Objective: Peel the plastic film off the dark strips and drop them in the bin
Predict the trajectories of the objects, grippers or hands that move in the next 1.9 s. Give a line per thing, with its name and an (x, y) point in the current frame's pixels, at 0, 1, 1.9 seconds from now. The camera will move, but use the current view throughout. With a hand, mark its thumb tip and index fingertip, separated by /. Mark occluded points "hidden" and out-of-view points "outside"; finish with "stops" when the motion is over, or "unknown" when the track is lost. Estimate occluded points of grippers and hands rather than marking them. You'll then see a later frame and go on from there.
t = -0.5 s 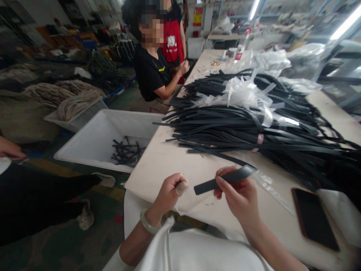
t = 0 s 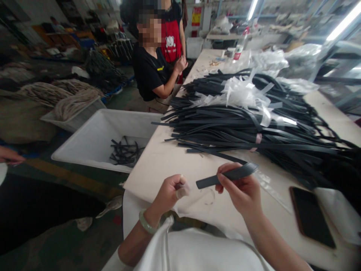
long dark strip: (244, 170) (239, 173) (214, 196)
left hand: (190, 191)/(185, 191) (203, 193)/(198, 196) (161, 164)/(159, 167)
right hand: (220, 175)/(222, 174) (217, 182)/(205, 178) (264, 199)/(249, 196)

